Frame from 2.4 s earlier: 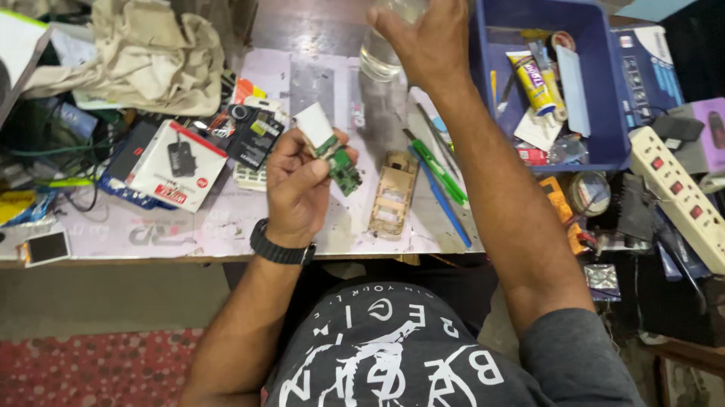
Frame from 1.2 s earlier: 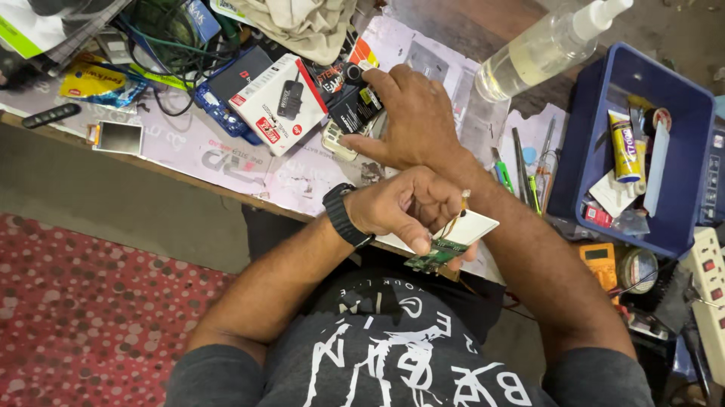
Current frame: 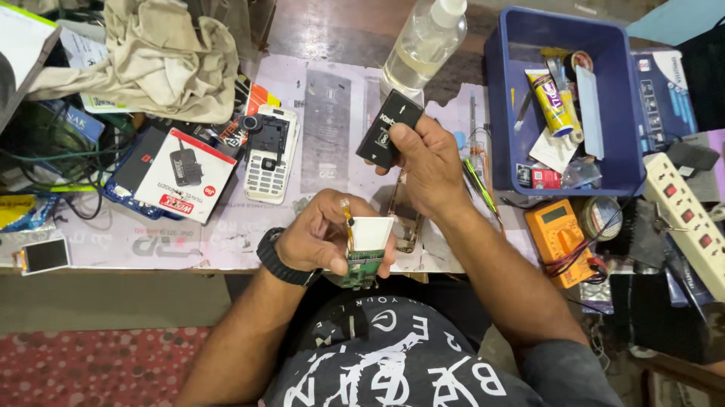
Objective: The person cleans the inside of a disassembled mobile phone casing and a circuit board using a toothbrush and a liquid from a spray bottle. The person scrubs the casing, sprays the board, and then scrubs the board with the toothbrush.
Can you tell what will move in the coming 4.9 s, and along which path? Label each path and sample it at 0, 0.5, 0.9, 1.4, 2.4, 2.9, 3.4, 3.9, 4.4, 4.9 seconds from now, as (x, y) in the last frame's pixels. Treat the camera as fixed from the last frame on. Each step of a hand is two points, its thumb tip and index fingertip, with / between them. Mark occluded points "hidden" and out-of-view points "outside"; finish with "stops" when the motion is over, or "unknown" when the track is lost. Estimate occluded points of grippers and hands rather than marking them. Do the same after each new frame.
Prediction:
green circuit board with white display backing: (366, 251) (360, 235) (370, 228) (366, 226) (344, 183) (384, 220) (384, 232) (382, 230) (381, 230) (376, 216)
black Karbonn phone battery: (390, 129) (397, 130) (395, 138) (395, 138) (383, 126) (384, 131) (386, 133) (407, 124) (423, 132) (405, 105)
left hand: (335, 270)/(371, 237) (335, 253)/(368, 221) (348, 246)/(375, 209) (345, 244)/(372, 204) (331, 198)/(348, 158) (373, 244)/(395, 211) (368, 255)/(391, 226) (368, 252)/(386, 222) (367, 251)/(384, 220) (363, 239)/(380, 204)
right hand: (400, 127)/(384, 128) (389, 143)/(384, 125) (404, 123)/(388, 136) (392, 149)/(386, 132) (396, 138)/(379, 127) (386, 142)/(384, 126) (386, 154)/(386, 121) (419, 134)/(414, 116) (428, 138)/(421, 126) (415, 131)/(403, 106)

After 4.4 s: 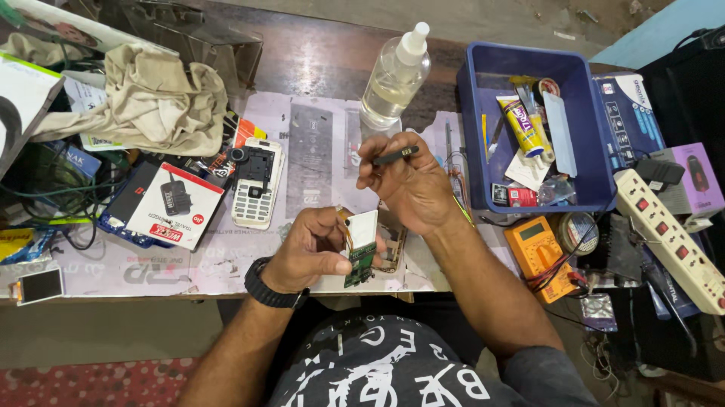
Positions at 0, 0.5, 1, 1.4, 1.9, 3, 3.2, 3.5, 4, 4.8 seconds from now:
green circuit board with white display backing: (361, 248) (356, 235) (352, 231) (352, 230) (352, 229) (366, 244) (358, 232) (341, 228) (346, 224) (380, 263)
black Karbonn phone battery: (394, 155) (380, 132) (379, 134) (384, 135) (391, 148) (381, 152) (362, 161) (387, 156) (386, 172) (293, 196)
left hand: (348, 268)/(364, 238) (343, 256)/(359, 223) (340, 249)/(356, 211) (340, 249)/(357, 210) (339, 249)/(354, 214) (351, 264)/(373, 230) (342, 252)/(361, 221) (329, 247)/(346, 210) (328, 244)/(350, 206) (369, 289)/(393, 260)
right hand: (399, 160)/(392, 150) (389, 155)/(378, 133) (384, 158)/(373, 134) (387, 157)/(376, 136) (406, 147)/(382, 142) (403, 149)/(397, 138) (377, 150)/(387, 129) (413, 147)/(421, 129) (400, 142)/(396, 133) (308, 174)/(302, 158)

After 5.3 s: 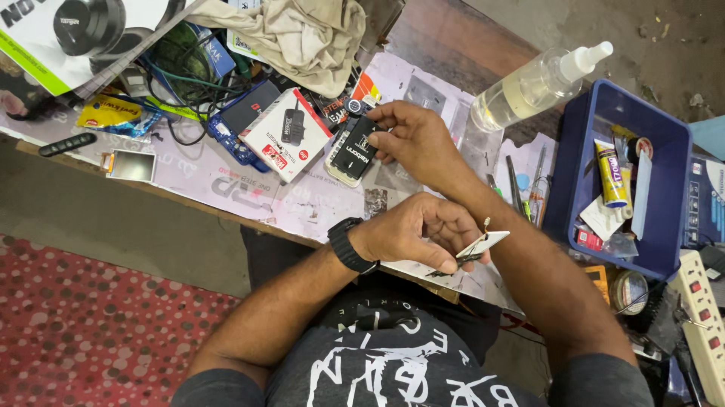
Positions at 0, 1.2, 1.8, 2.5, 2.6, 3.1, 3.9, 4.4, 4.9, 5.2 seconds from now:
green circuit board with white display backing: (470, 253) (446, 201) (426, 184) (427, 191) (427, 191) (420, 194) (429, 187) stops
clear spray bottle: (530, 89) (530, 89) (534, 288) (565, 291) (542, 295) (515, 284) (537, 318) (474, 265) (472, 253) (472, 253)
left hand: (451, 272)/(478, 252) (434, 212)/(447, 188) (412, 190)/(425, 169) (412, 201)/(427, 176) (413, 202)/(425, 182) (408, 203)/(417, 183) (417, 194)/(428, 172) (417, 184)/(428, 168) stops
right hand: (372, 138)/(369, 118) (511, 84)/(599, 52) (569, 305)/(559, 199) (548, 322)/(604, 269) (530, 328)/(578, 277) (478, 293)/(576, 271) (598, 309)/(541, 233) (449, 271)/(488, 216) (443, 258)/(486, 205) (443, 259)/(484, 205)

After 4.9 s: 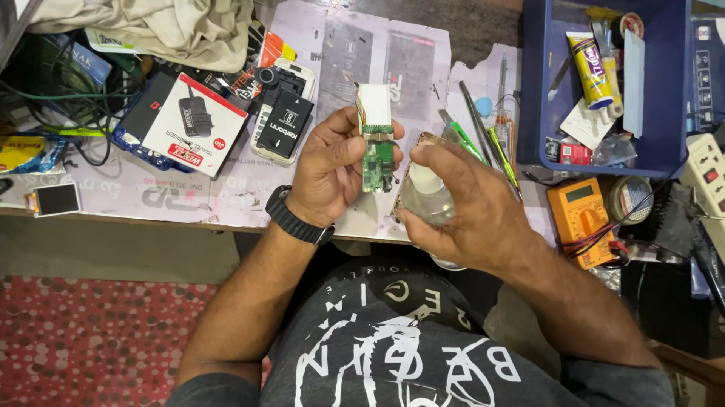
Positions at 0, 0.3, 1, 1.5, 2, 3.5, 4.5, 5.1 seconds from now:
clear spray bottle: (431, 201) (429, 202) (441, 188) (420, 211) (422, 200) (459, 13) stops
blue toothbrush: (480, 166) (480, 166) (480, 166) (480, 166) (480, 166) (480, 166) (424, 187) (425, 186)
left hand: (358, 142)/(372, 119) (358, 144)/(371, 119) (364, 148)/(373, 123) (356, 140)/(367, 118) (357, 141)/(368, 118) (357, 153)/(369, 124) (363, 162)/(374, 125) (363, 158)/(367, 124)
right hand: (402, 214)/(421, 147) (402, 215)/(417, 147) (411, 201)/(430, 125) (401, 224)/(404, 160) (397, 213)/(407, 144) unknown

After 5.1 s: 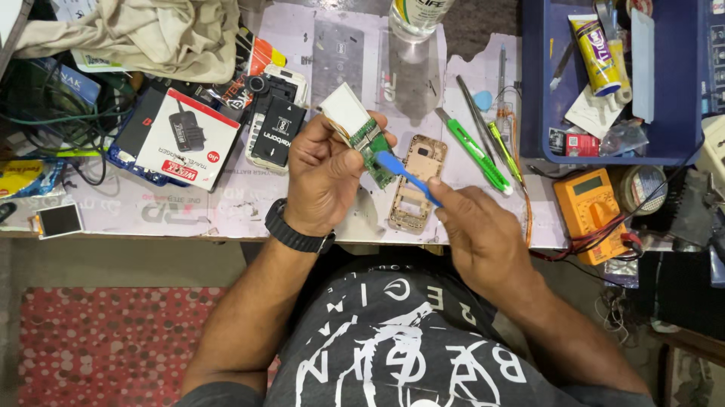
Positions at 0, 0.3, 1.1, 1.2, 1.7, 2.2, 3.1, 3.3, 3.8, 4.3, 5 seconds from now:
green circuit board with white display backing: (364, 135) (360, 128) (358, 130) (361, 129) (356, 115) (365, 89) (360, 95) (361, 95) (358, 100) (369, 104) (363, 103)
blue toothbrush: (419, 184) (406, 193) (421, 198) (424, 197) (422, 189) (415, 173) (426, 154) (428, 160) (440, 150) (423, 143) (428, 125)
left hand: (354, 157)/(358, 122) (353, 153)/(352, 118) (355, 153)/(352, 121) (357, 153)/(354, 121) (350, 142)/(348, 111) (358, 115)/(359, 83) (352, 125)/(354, 86) (350, 126)/(354, 85) (346, 127)/(353, 81) (356, 133)/(363, 90) (355, 133)/(361, 95)
right hand: (438, 216)/(431, 182) (432, 215)/(425, 181) (442, 221)/(434, 189) (438, 221)/(431, 187) (444, 220)/(440, 189) (440, 196)/(434, 160) (446, 181)/(445, 146) (457, 181)/(451, 147) (468, 173)/(460, 141) (458, 164)/(454, 130) (435, 164)/(433, 128)

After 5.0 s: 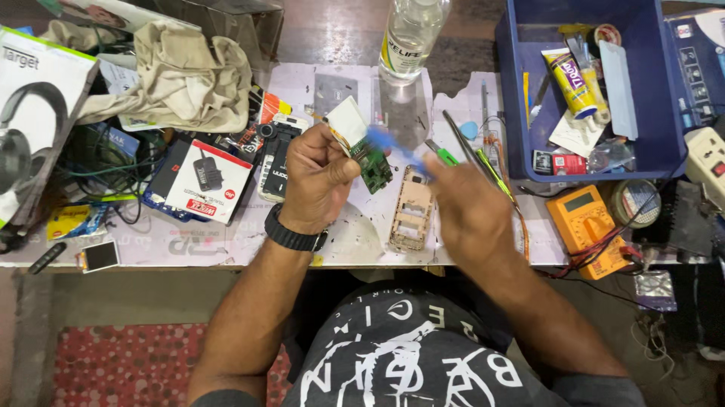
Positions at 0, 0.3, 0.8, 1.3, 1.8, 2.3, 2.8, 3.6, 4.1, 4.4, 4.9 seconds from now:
green circuit board with white display backing: (360, 145) (365, 142) (362, 143) (357, 139) (358, 136) (357, 137) (354, 137) (351, 132) (344, 129) (344, 130) (343, 135)
blue toothbrush: (412, 161) (409, 166) (399, 179) (405, 181) (392, 175) (395, 174) (397, 164) (399, 184) (393, 197) (397, 187) (414, 179)
left hand: (354, 169)/(359, 138) (357, 166)/(358, 143) (353, 166)/(358, 135) (350, 163)/(353, 124) (353, 160)/(357, 124) (350, 163)/(352, 126) (347, 159)/(350, 129) (340, 159)/(345, 119) (336, 154)/(338, 116) stops
right hand: (427, 193)/(420, 162) (430, 191)/(424, 160) (428, 197)/(417, 170) (417, 208)/(414, 177) (413, 203)/(414, 175) (417, 194)/(418, 162) (422, 186)/(418, 155) (428, 193)/(420, 164) (422, 217)/(416, 188) (414, 217)/(412, 188) (423, 206)/(421, 177)

